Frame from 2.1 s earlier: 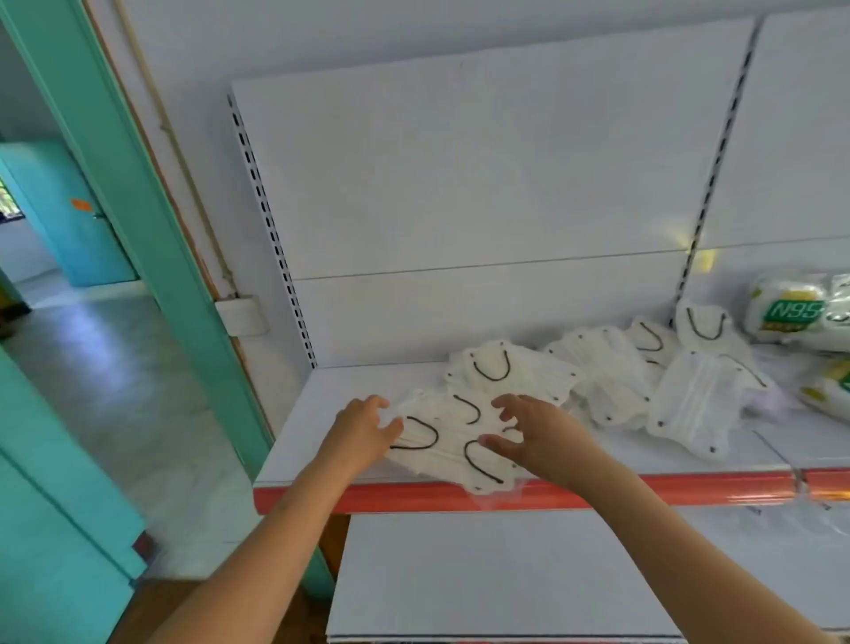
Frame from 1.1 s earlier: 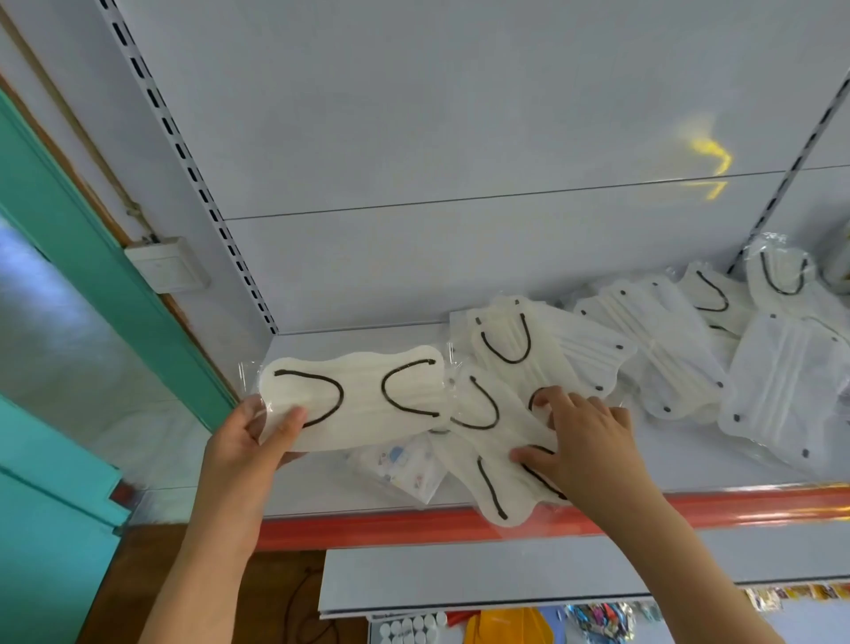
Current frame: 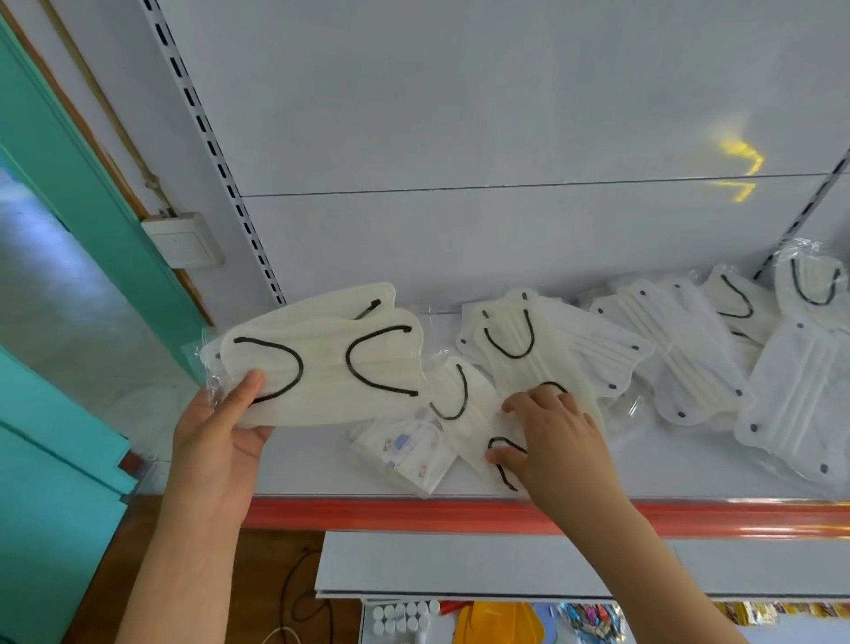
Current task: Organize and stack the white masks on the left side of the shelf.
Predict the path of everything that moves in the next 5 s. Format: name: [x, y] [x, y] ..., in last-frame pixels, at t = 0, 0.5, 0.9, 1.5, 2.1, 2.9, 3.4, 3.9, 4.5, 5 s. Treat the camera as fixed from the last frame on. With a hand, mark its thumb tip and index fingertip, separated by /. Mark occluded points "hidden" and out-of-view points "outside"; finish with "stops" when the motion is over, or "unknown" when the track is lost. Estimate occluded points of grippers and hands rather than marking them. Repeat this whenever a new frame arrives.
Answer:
stack of white masks with black loops: [323, 365] [411, 407] [434, 423] [367, 387] [466, 386] [497, 439] [457, 424] [504, 437] [471, 437] [478, 452]
white mask with black loops: [600, 345] [600, 345] [600, 345] [600, 345] [600, 345] [600, 345] [556, 339] [544, 336] hidden hidden
white mask with black loops: hidden hidden hidden hidden hidden hidden hidden hidden [529, 350] [565, 300]
left hand: [258, 377]/[243, 346] [335, 383]/[352, 363] [369, 393]/[378, 380] [297, 388]/[308, 349] [408, 368]/[370, 321] [439, 431]/[421, 346] [391, 426]/[392, 403] [452, 424]/[443, 411] [404, 424]/[369, 333] [425, 431]/[422, 420]
right hand: [486, 433]/[500, 404] [520, 445]/[504, 420] [485, 451]/[479, 407] [546, 373]/[538, 369] [598, 332]/[563, 315] [535, 454]/[526, 404] [589, 349]/[585, 352] [585, 335]/[572, 361] [558, 378]/[557, 359] [596, 332]/[575, 340]

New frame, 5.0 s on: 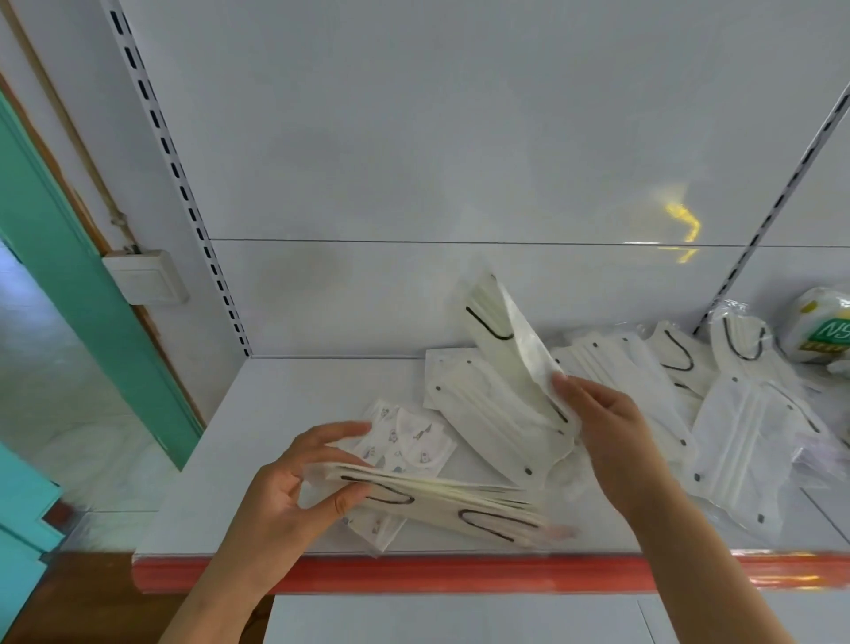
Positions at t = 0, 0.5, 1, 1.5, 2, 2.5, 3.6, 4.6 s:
stack of white masks with black loops: [432, 507] [456, 489] [448, 492] [476, 470] [494, 483] [511, 495] [545, 486] [584, 490]
white mask with black loops: [491, 418] [485, 399] [530, 354] hidden hidden hidden hidden hidden
left hand: [379, 485]/[378, 473] [389, 468]/[393, 434] [395, 484]/[386, 449] [423, 456]/[403, 416] [444, 488]/[427, 442] [453, 479]/[449, 450] [503, 454]/[498, 427] [552, 482]/[539, 462]
right hand: [550, 384]/[530, 392] [516, 428]/[505, 427] [574, 382]/[562, 382] [584, 400]/[523, 422] [631, 408]/[635, 401] [548, 439]/[539, 469] [582, 434]/[571, 457] [687, 456]/[662, 456]

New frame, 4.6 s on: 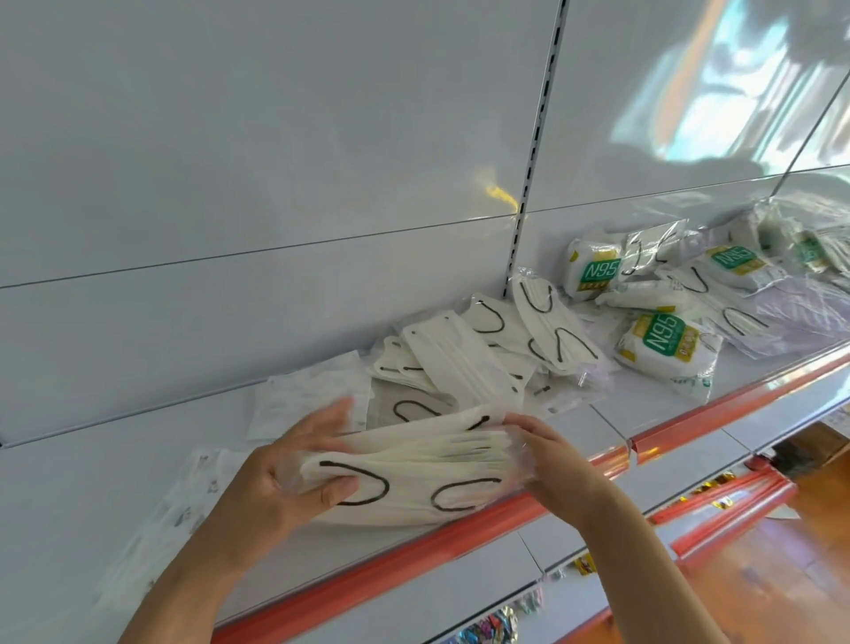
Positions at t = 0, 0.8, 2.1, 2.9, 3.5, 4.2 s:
stack of white masks with black loops: [409, 475] [398, 484] [388, 489] [381, 482] [266, 415] [80, 444]
left hand: [369, 482]/[360, 464] [347, 489]/[349, 451] [339, 506]/[339, 446] [337, 522]/[309, 422] [185, 467]/[152, 417] [6, 471]/outside
right hand: [494, 410]/[475, 417] [480, 434]/[467, 422] [534, 328]/[521, 330] [437, 507]/[436, 424] [325, 389]/[333, 371] [179, 404]/[217, 365]

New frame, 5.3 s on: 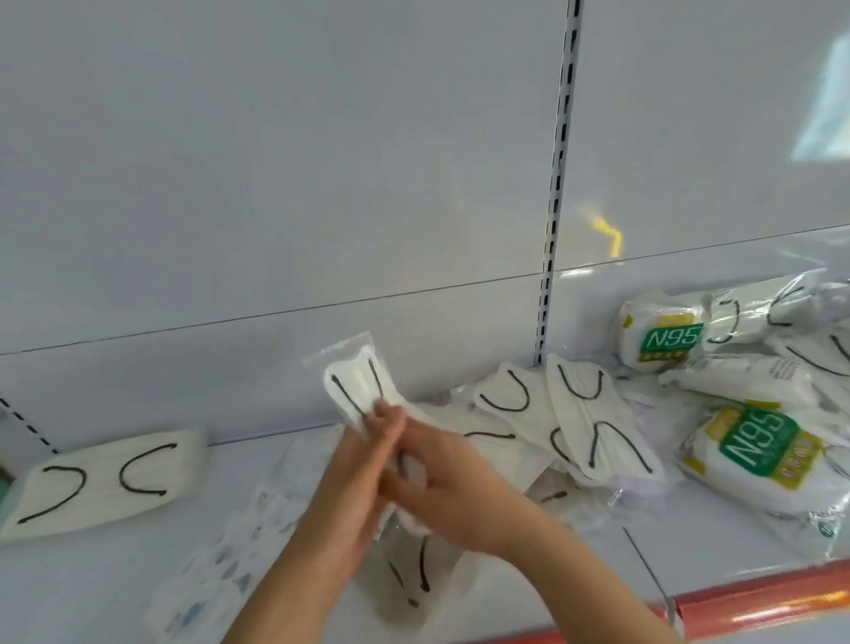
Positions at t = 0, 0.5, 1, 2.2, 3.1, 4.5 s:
stack of white masks with black loops: [379, 412] [306, 508] [350, 450] [312, 480] [419, 460] [407, 403]
white mask with black loops: [525, 412] [525, 412] [525, 412] [469, 357] hidden hidden
left hand: [394, 407]/[404, 411] [277, 473]/[295, 466] [311, 400]/[357, 417] [289, 443]/[303, 423] [406, 437]/[414, 417] [379, 490]/[368, 472]
right hand: [389, 456]/[362, 440] [450, 408]/[458, 411] [382, 404]/[383, 370] [462, 344]/[468, 361] [505, 412]/[545, 353] [395, 369]/[386, 351]

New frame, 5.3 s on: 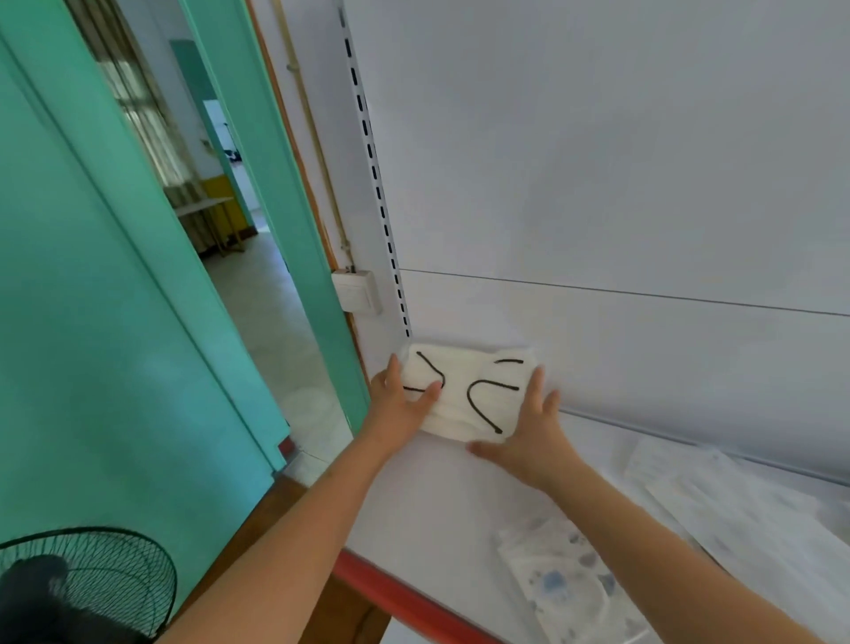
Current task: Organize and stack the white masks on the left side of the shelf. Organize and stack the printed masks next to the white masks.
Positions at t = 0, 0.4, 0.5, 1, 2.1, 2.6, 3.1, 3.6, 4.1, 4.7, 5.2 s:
bunch of printed masks: [571, 578] [571, 578] [571, 578] [571, 578] [579, 510] [640, 525] [648, 529] [584, 499] [572, 515] [604, 528] [760, 547]
left hand: [439, 382]/[396, 359] [434, 427]/[416, 351] [440, 419]/[422, 345] [614, 521]/[569, 454] [567, 483]/[560, 459] [583, 458]/[596, 443] [628, 491]/[654, 490] [586, 486]/[599, 462] [579, 500]/[593, 479] [613, 547]/[608, 502] [826, 580]/[759, 502]
right hand: [468, 452]/[531, 368] [472, 420]/[513, 383] [471, 423]/[519, 373] [690, 506]/[766, 459] [746, 523]/[786, 476] [737, 513]/[771, 563] [763, 540]/[761, 563] [833, 514]/[828, 551] [716, 507]/[685, 499] [613, 532]/[631, 439] outside

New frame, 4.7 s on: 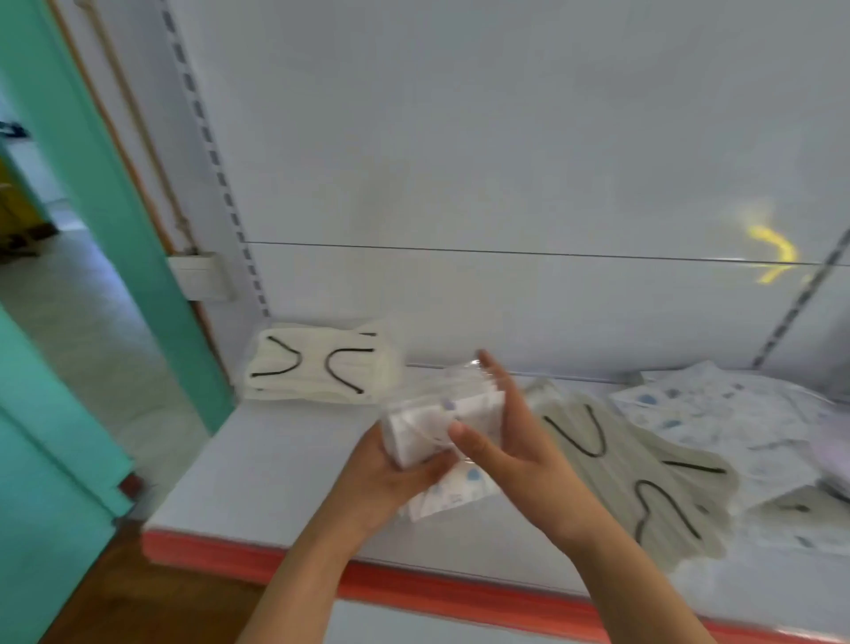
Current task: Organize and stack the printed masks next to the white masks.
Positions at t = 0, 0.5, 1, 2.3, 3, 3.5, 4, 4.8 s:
bunch of printed masks: [445, 432] [555, 413] [652, 389] [695, 400] [695, 390] [731, 398] [649, 388] [755, 408]
printed mask packets: [711, 418] [691, 406] [819, 305] [678, 383] [703, 395] hidden hidden hidden
left hand: [457, 452]/[452, 418] [581, 423]/[550, 391] [651, 375]/[626, 363] [616, 359]/[653, 378] [689, 394]/[652, 356] [697, 371]/[680, 334] [649, 397]/[611, 367] unknown
right hand: [448, 426]/[462, 360] [712, 421]/[795, 391] outside [715, 454]/[663, 447] [737, 351]/[734, 343] [729, 340]/[743, 297] [706, 390]/[714, 327] [703, 382]/[692, 353]

